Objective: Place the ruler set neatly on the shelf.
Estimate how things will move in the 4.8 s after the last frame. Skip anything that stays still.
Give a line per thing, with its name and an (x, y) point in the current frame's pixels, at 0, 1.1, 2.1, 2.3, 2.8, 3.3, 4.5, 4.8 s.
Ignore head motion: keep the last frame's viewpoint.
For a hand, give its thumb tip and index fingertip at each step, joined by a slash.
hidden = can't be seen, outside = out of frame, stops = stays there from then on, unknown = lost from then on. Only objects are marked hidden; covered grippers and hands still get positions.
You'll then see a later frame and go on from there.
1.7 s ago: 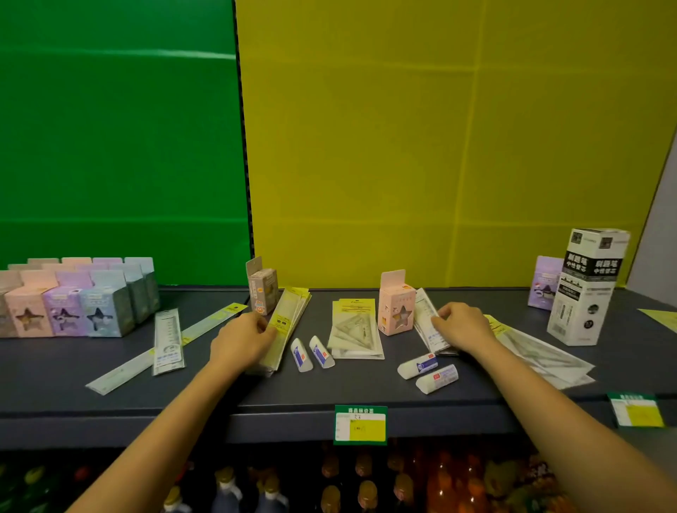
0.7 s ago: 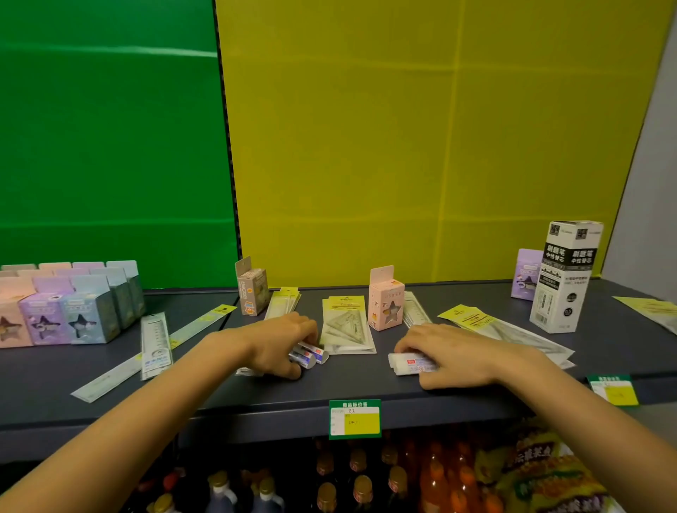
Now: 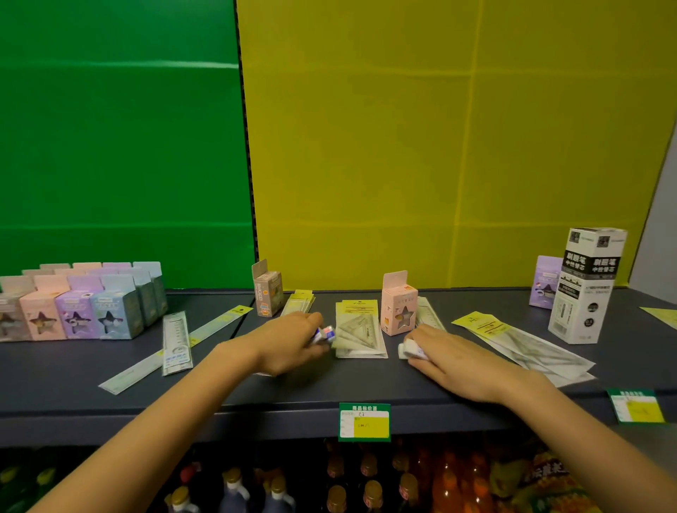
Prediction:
pair of white erasers: (323, 335) outside outside outside outside outside outside outside
pair of white erasers: (410, 349) outside outside outside outside outside outside outside
left hand: (333, 342)/(321, 335) outside outside outside outside outside outside outside
right hand: (403, 356)/(405, 349) outside outside outside outside outside outside outside

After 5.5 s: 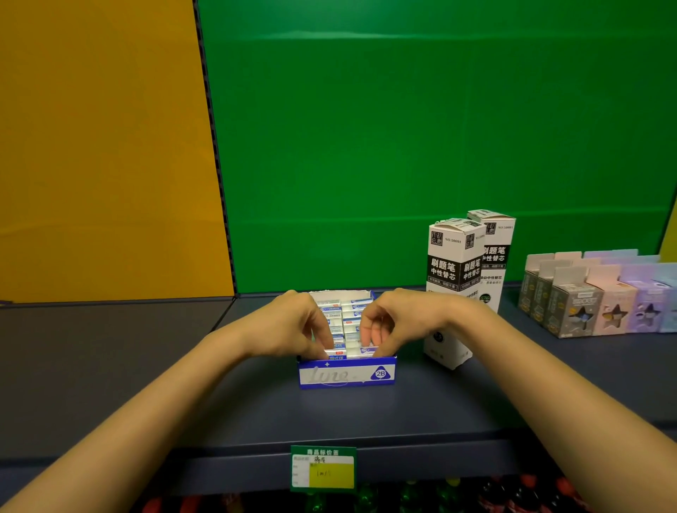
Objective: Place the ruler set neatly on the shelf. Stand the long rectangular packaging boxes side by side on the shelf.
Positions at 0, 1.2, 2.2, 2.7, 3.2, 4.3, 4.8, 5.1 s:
tall white pen refill box: (454, 293) (454, 293) (464, 269) outside outside outside outside outside
tall white pen refill box: (494, 267) (494, 267) (507, 269) outside outside outside outside outside
left hand: (327, 352)/(333, 344) (392, 327)/(384, 289) (487, 298)/(452, 250) outside outside outside outside outside
right hand: (372, 356)/(362, 344) (432, 333)/(426, 334) (505, 287)/(511, 254) outside outside outside outside outside

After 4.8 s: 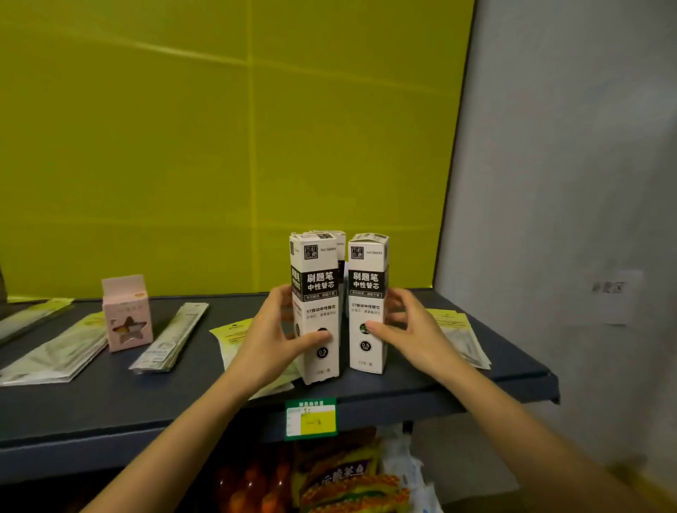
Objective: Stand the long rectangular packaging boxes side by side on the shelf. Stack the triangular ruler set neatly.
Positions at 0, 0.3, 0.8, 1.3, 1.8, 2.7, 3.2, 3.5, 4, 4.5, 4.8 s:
bunch of triangle ruler packs: (243, 351) (243, 351) (259, 358) (259, 353) (257, 356) outside outside (41, 333) (73, 346) hidden hidden
bunch of triangle ruler packs: (459, 336) (459, 336) (453, 338) (439, 332) (427, 322) (361, 274) (122, 304) (94, 289) (50, 303) (58, 338) (55, 345)
left hand: (331, 331)/(306, 283) (339, 326)/(316, 284) (274, 333)/(231, 347) (294, 362)/(243, 334) (294, 373)/(253, 335) outside outside (8, 350)/(8, 309) (63, 345)/(50, 324) (34, 337)/(64, 326) (35, 334)/(58, 315)
right hand: (367, 320)/(380, 284) (366, 314)/(375, 281) (436, 319)/(437, 301) (427, 339)/(455, 323) (419, 348)/(434, 332) (352, 290)/(361, 253) (96, 316)/(127, 283) (82, 294)/(107, 263) (54, 306)/(67, 277) (57, 339)/(90, 318) (56, 346)/(80, 332)

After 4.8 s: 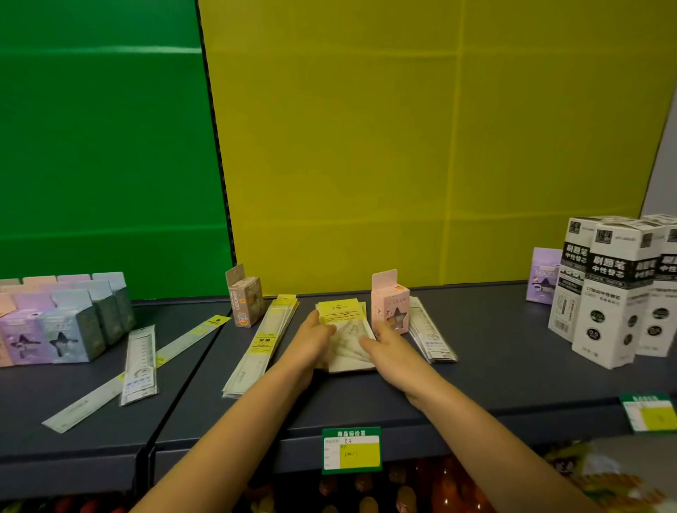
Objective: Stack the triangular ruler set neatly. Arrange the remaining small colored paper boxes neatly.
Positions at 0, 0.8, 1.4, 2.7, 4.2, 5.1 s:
small brown star-window box: (245, 298) (245, 298) (245, 298) (171, 294) outside outside
small pink star-window box: (390, 305) (390, 305) (390, 305) (311, 271) outside outside
left hand: (332, 326)/(330, 309) (361, 368)/(328, 315) (355, 334)/(331, 307) (181, 299)/(164, 282) outside outside
right hand: (359, 336)/(357, 324) (363, 331)/(355, 321) (365, 333)/(357, 315) (308, 272)/(312, 247) outside outside

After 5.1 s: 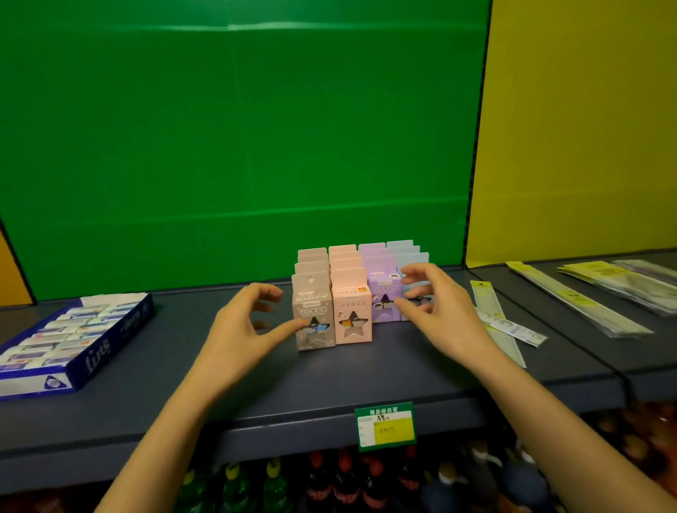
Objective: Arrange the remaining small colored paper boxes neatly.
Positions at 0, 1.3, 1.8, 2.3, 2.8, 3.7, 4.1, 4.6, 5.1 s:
long ruler with yellow label: (496, 323) (496, 317) (542, 298) (579, 283) (578, 300) (567, 300) stops
short ruler in white packet: (510, 327) (640, 290) outside outside outside outside outside outside outside
stack of short white-packet rulers: (654, 271) (654, 271) (654, 271) (654, 271) (654, 271) outside (651, 291) (652, 291) (675, 287)
left hand: (302, 320)/(287, 294) (519, 332)/(486, 332) (559, 305)/(571, 324) (605, 294)/(612, 309) (604, 293)/(606, 316) outside outside/(657, 260) outside/(658, 259) outside/(675, 262)
right hand: (395, 296)/(398, 268) (675, 312)/(669, 323) outside outside outside outside outside outside outside

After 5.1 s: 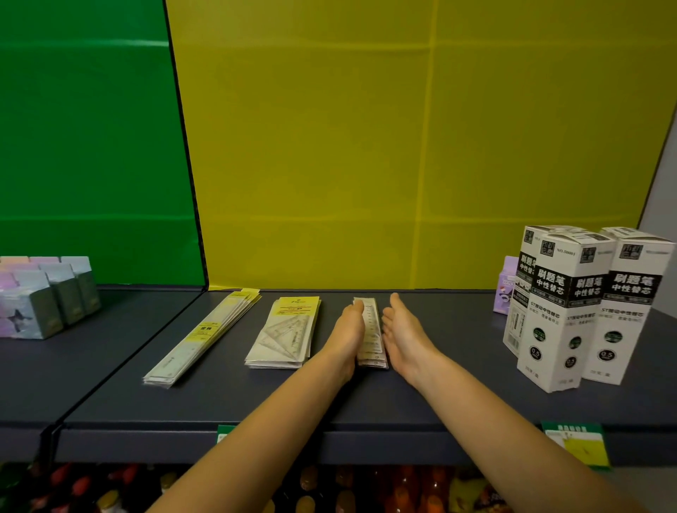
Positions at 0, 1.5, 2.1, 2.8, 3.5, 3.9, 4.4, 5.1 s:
small purple star-window box: (506, 287) (506, 287) (506, 287) (506, 287) hidden hidden (465, 258) (199, 411)
small blue star-window box: hidden hidden hidden hidden (550, 276) (546, 274) outside (483, 335)
left hand: (362, 300)/(367, 306) (187, 316)/(207, 319) (212, 292)/(217, 291) (452, 310)/(461, 309) (515, 289)/(519, 277) (507, 269)/(488, 263) (471, 266)/(461, 246) (236, 422)/(193, 360)
right hand: (387, 297)/(370, 310) (204, 317)/(201, 318) (274, 300)/(272, 280) outside (586, 296)/(581, 265) (572, 287)/(562, 286) outside (495, 337)/(456, 299)

